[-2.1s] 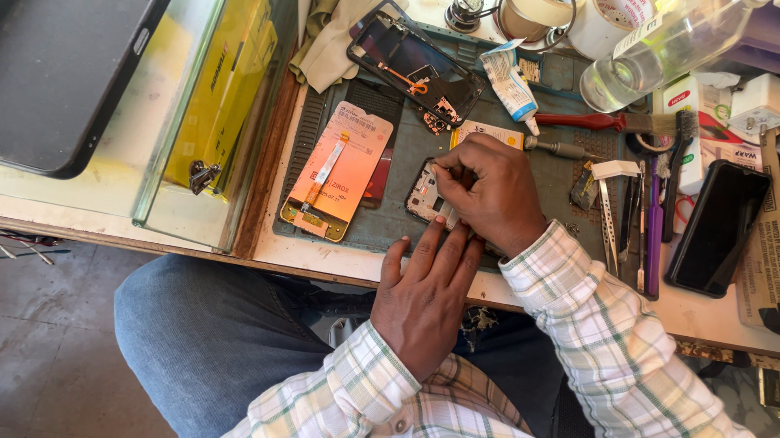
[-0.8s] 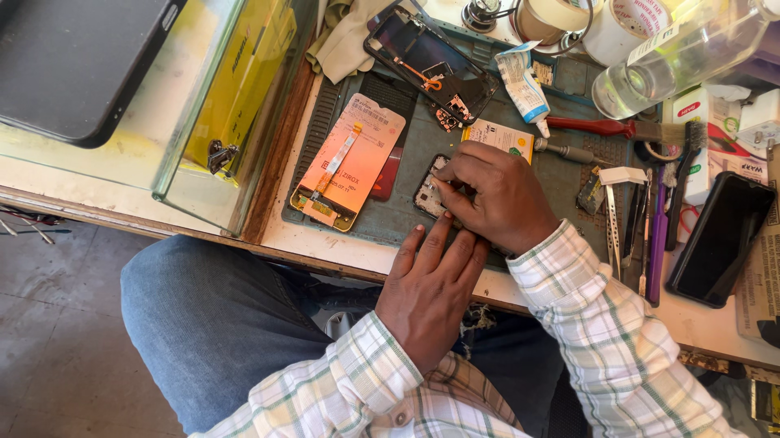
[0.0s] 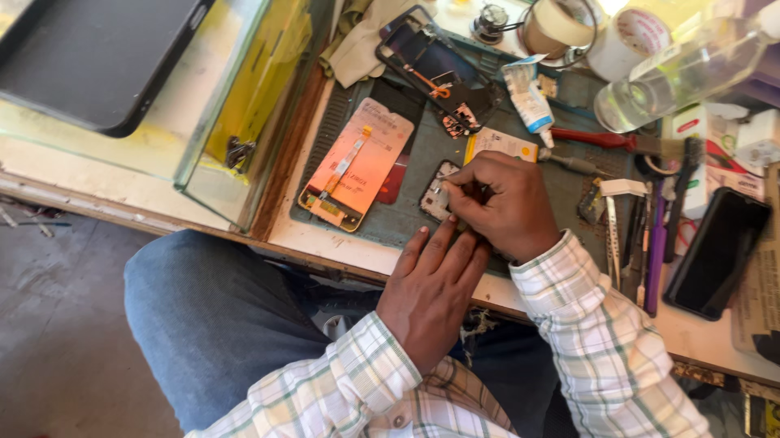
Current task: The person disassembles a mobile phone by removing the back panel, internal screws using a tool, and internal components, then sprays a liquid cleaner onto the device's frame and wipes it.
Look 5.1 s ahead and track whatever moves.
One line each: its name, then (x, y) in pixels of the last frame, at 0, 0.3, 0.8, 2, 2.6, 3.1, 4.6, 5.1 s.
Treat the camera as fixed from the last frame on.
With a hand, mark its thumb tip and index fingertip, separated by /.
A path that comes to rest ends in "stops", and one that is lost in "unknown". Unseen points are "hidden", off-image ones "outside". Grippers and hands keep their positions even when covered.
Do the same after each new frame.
small metal scraper blade: (441, 183) (441, 181) (441, 180) (435, 188) (437, 183) (431, 189) (429, 192) (426, 199)
right hand: (449, 187)/(457, 185) (445, 184)/(453, 183) (447, 183)/(455, 185) (442, 190)/(447, 188) (444, 186)/(453, 187) (438, 194)/(443, 188) (438, 196)/(445, 191) (434, 201)/(445, 196)

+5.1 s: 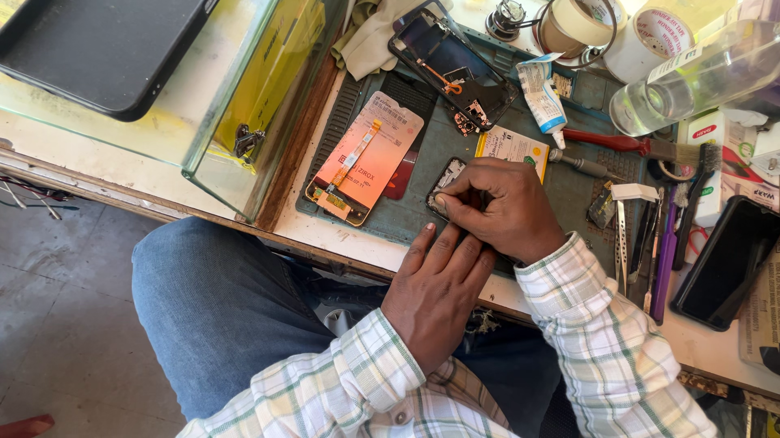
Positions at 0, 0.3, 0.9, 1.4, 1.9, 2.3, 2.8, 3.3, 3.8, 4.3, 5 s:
phone chassis frame: (464, 204) (464, 205) (465, 206) (465, 207) (464, 208) (464, 208) (464, 207) (466, 207) (483, 212) (474, 236) (478, 231)
small metal scraper blade: (435, 198) (435, 198) (436, 190) (441, 182) (446, 175) (445, 172) (452, 163) (462, 156) (490, 187) (458, 212) (442, 199)
left hand: (471, 290)/(487, 244) (471, 292)/(487, 244) (471, 292)/(487, 246) (472, 289)/(486, 248) (470, 291)/(486, 245) (471, 290)/(484, 243) (469, 291)/(485, 238) (467, 288)/(485, 237) (474, 295)/(440, 193) (451, 317)/(438, 237) (452, 307)/(455, 230)
right hand: (443, 200)/(454, 196) (442, 200)/(451, 195) (443, 194)/(453, 188) (446, 186)/(456, 180) (452, 177)/(460, 175) (450, 175)/(458, 171) (457, 166)/(464, 165) (465, 158)/(472, 162) (496, 188)/(501, 184) (467, 216)/(474, 208) (450, 202)/(455, 196)

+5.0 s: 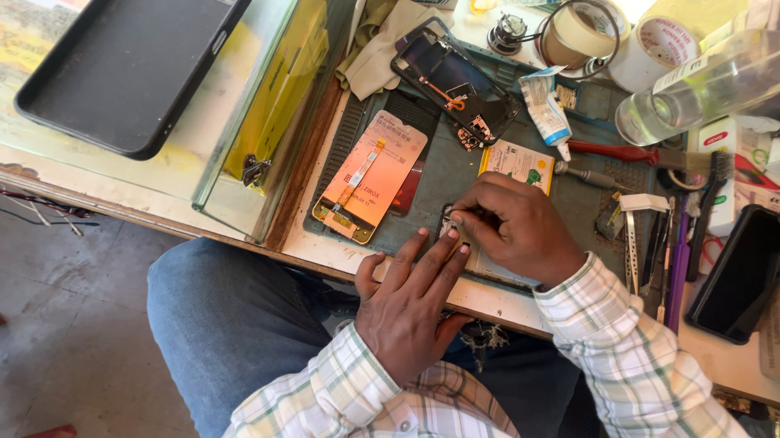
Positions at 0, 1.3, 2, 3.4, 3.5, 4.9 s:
small metal scraper blade: (448, 215) (449, 208) (450, 210) (502, 191) (501, 189) (493, 155)
left hand: (462, 323)/(462, 247) (459, 316)/(461, 246) (457, 318)/(457, 246) (495, 421)/(452, 303) (495, 415)/(452, 300) (483, 304)/(454, 221)
right hand: (457, 219)/(461, 212) (456, 209)/(459, 204) (454, 207)/(471, 211) (509, 195)/(516, 190) (508, 192)/(515, 186) (504, 156)/(496, 162)

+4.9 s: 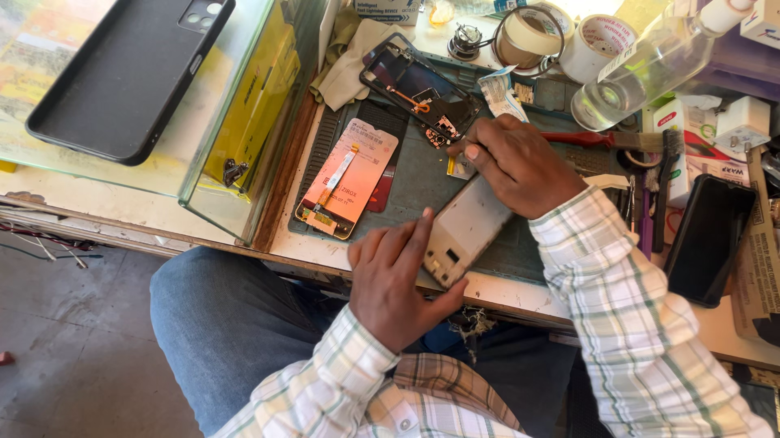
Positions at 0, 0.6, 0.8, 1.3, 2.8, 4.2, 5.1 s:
phone chassis frame: (468, 227) (431, 236) (432, 235) (459, 204) (470, 184) stops
small metal scraper blade: (459, 147) (478, 146) (507, 146) (507, 151) (425, 229) (423, 228) (431, 216)
yellow and white phone battery: (461, 165) (496, 171) (522, 169) hidden (544, 159) stops
left hand: (462, 285)/(426, 208) (423, 305)/(378, 227) (426, 300)/(381, 224) (467, 270)/(414, 190) (450, 292)/(463, 251) stops
right hand: (468, 147)/(464, 154) (485, 153)/(492, 154) (516, 152)/(520, 154) (512, 155)/(519, 154) (434, 231)/(435, 223) (428, 223)/(437, 217) (436, 214)/(444, 207)

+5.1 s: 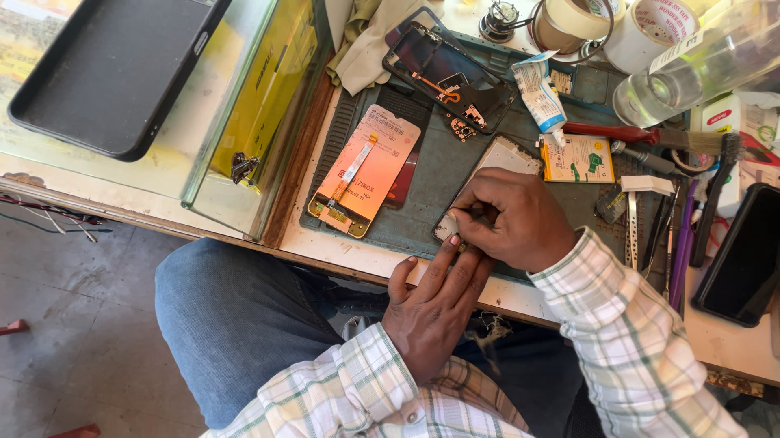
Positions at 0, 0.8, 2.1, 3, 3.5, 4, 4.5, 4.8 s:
phone chassis frame: (490, 189) (482, 195) stops
small metal scraper blade: (448, 219) (455, 202) (456, 204) (472, 184) (462, 198) (475, 176) (455, 203) (454, 210)
right hand: (454, 216)/(464, 210) (458, 203)/(470, 199) (459, 204)/(469, 200) (477, 176)/(487, 177) (467, 196)/(475, 193) (477, 176)/(487, 175) (460, 202)/(469, 197) (460, 208)/(470, 206)

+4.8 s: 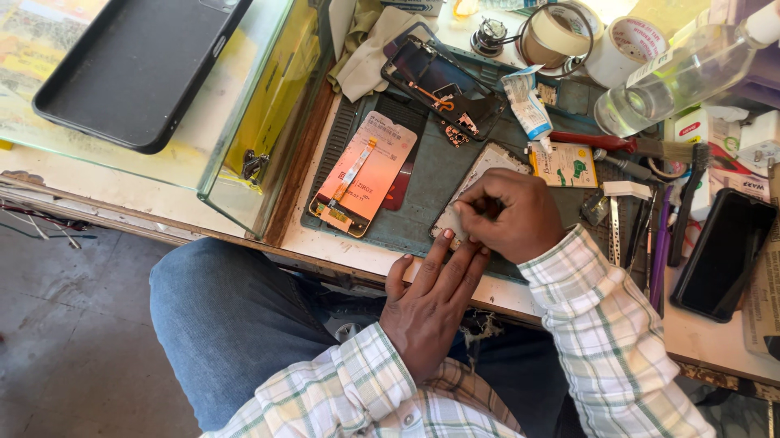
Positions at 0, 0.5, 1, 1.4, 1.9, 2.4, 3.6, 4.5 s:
small metal scraper blade: (455, 209) (455, 206) (463, 194) (449, 217) (446, 219) (460, 196) (448, 216) (450, 203)
right hand: (460, 208)/(469, 206) (459, 205)/(469, 203) (467, 192)/(477, 191) (453, 213)/(460, 211) (451, 215)/(459, 210) (463, 192)/(470, 192) (451, 213)/(459, 210) (453, 204)/(462, 205)

